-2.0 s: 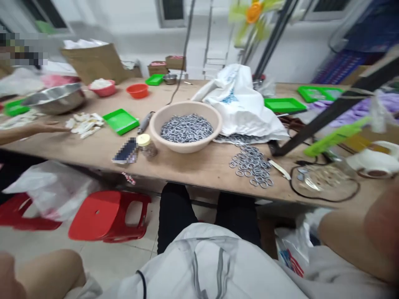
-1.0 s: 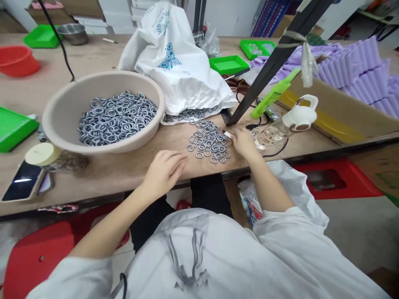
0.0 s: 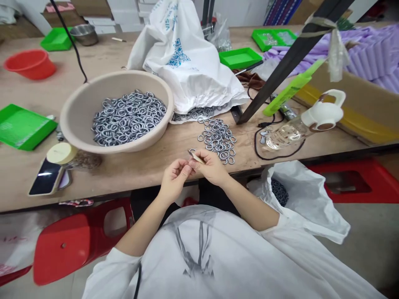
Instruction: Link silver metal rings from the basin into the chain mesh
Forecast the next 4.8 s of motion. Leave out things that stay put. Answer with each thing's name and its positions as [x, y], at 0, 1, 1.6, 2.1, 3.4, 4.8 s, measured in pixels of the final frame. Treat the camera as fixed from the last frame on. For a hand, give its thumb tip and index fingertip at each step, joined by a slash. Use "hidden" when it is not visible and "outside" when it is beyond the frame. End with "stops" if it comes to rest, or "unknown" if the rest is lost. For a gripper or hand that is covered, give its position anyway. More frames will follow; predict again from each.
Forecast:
small white-handled knife: [196, 157] [190, 173] [195, 149] [226, 144] [192, 164] [191, 171]
silver ring: [188, 164] [184, 169] [166, 166] [162, 163] [172, 173] [181, 176]
silver ring: [200, 139] [200, 139] [185, 154] [173, 167] [183, 174] hidden
left hand: [192, 166]/[190, 168] [187, 176]/[189, 179] [172, 167]/[176, 168] [171, 162]/[171, 167] [182, 176]/[181, 175] [188, 177]/[184, 185]
right hand: [190, 161]/[191, 161] [189, 175]/[197, 178] [190, 154]/[192, 156] [223, 131]/[218, 138] [179, 172]/[187, 174] [182, 177]/[182, 171]

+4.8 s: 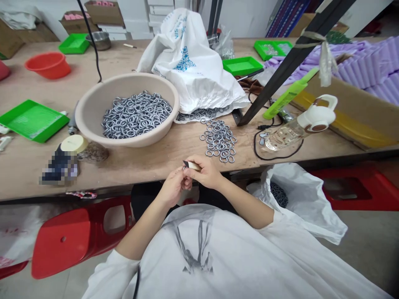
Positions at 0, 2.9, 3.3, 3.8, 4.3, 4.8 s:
small white-handled knife: [193, 165] hidden hidden [223, 144] [219, 145] [207, 145]
bunch of silver rings: [203, 114] [203, 108] [205, 114] [207, 129] [202, 128] [202, 128]
right hand: [185, 168]/[185, 164] [215, 98]/[215, 94] [211, 112]/[208, 106] [223, 146]/[223, 132] [220, 145]/[214, 136] [193, 149]/[195, 150]

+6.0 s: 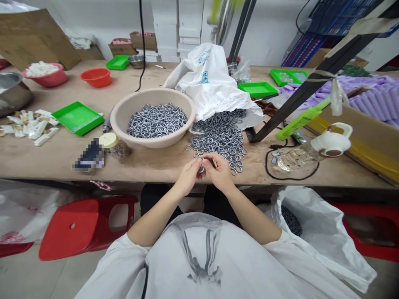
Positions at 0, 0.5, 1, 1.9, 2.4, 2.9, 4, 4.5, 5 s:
small white-handled knife: [214, 163] [212, 165] [206, 167] [214, 167] [215, 165] [218, 163] [207, 172] [199, 157] [207, 153]
left hand: [204, 159]/[205, 166] [201, 155]/[196, 169] [203, 157]/[197, 169] [202, 162]/[204, 176] [206, 171]/[206, 170] [211, 174]/[209, 172] [210, 177]/[207, 176] [159, 119]/[155, 111] [56, 98]/[69, 101]
right hand: [201, 160]/[200, 159] [206, 162]/[206, 166] [204, 171]/[209, 174] [203, 166]/[203, 166] [205, 163]/[205, 164] [208, 162]/[207, 164] [209, 166]/[214, 176] [195, 161]/[198, 157] [200, 153]/[202, 157]

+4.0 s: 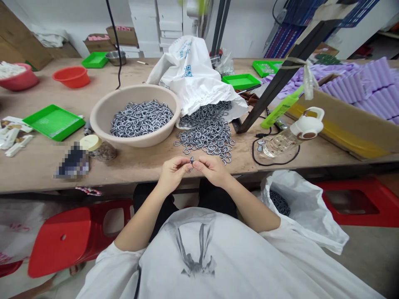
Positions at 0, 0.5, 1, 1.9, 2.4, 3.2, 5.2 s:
small white-handled knife: [195, 164] [188, 152] [195, 147] [193, 156] [192, 163] [179, 144] [187, 170]
left hand: [197, 169]/[195, 169] [142, 116]/[138, 109] [17, 99]/[34, 101] [191, 152]/[187, 163] [192, 153]/[187, 164] [155, 129]/[154, 132] unknown
right hand: [196, 159]/[203, 168] [185, 156]/[188, 152] [189, 148]/[191, 152] unknown

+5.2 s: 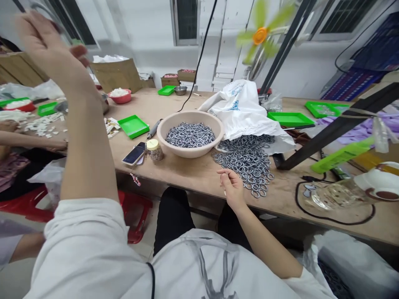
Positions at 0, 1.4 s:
small white-handled knife: [223, 186] [253, 181]
right hand: [222, 174]/[217, 173] [245, 181]/[243, 175]

